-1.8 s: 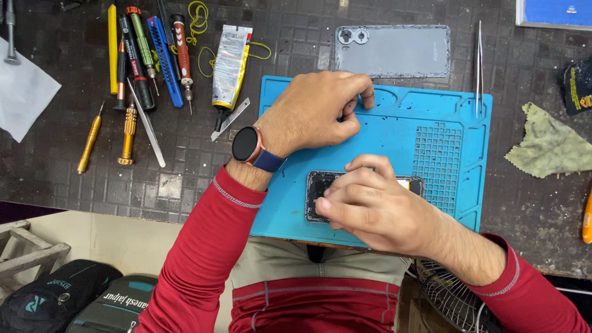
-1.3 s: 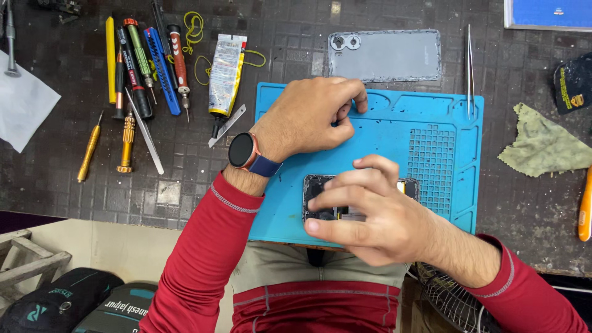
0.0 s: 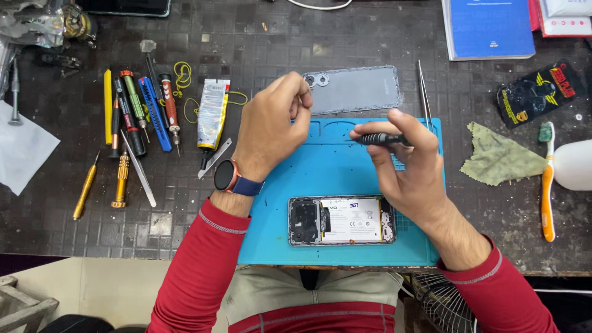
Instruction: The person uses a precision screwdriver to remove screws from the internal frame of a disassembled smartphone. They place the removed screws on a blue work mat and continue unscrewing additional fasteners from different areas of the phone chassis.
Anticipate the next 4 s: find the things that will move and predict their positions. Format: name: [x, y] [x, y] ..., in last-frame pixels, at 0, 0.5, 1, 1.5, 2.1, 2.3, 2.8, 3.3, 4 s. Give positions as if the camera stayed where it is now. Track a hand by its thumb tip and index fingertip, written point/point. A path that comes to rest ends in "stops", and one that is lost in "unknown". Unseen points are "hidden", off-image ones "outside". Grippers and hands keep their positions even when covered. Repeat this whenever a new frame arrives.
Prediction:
dark grey precision screwdriver: [381, 139] [366, 133] [365, 144] [312, 227] [306, 235] [307, 236] [307, 234] [306, 234] [302, 240]
right hand: [371, 143]/[390, 116] [357, 137]/[365, 116] [357, 155]/[376, 114] [307, 243]/[309, 213] [306, 246]/[305, 231] [307, 246]/[308, 234] [308, 245]/[305, 226] [309, 245]/[306, 228] [310, 245]/[278, 259]

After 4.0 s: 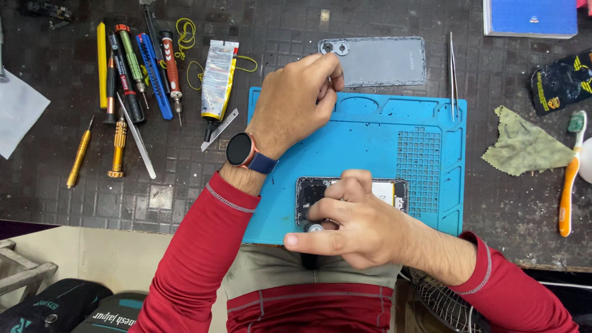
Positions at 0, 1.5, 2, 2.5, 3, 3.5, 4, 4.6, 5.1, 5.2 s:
dark grey precision screwdriver: [314, 228] [313, 224] [316, 231] [389, 165] [492, 89] [500, 90] [496, 94] stops
left hand: [329, 87]/[334, 84] [329, 89]/[334, 86] [328, 88]/[333, 83] [325, 77]/[326, 59] [334, 85]/[329, 40] [324, 78]/[331, 40] [307, 58]/[316, 33] [324, 74]/[323, 50] [328, 78]/[327, 57] [327, 79]/[327, 52]
right hand: [321, 233]/[288, 246] [321, 243]/[304, 238] [318, 246]/[295, 247] [374, 169]/[406, 112] [485, 80]/[518, 54] [492, 88]/[547, 66] [493, 82]/[540, 52] [430, 90]/[442, 71] [419, 99]/[432, 69] [419, 96]/[433, 69]

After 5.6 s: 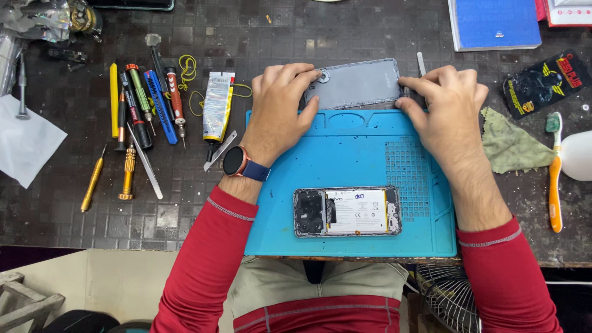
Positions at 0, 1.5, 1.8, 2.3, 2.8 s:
dual-ring camera lens cover: hidden [304, 74] [326, 82] [368, 121] [390, 134]
left hand: [316, 99]/[317, 73] [292, 68]/[296, 61] [315, 77]/[315, 67] [353, 124]/[354, 107] [342, 126]/[356, 100]
right hand: [400, 106]/[407, 87] [364, 130]/[362, 106] [367, 125]/[370, 89] [378, 120]/[385, 114] [385, 138]/[395, 126]

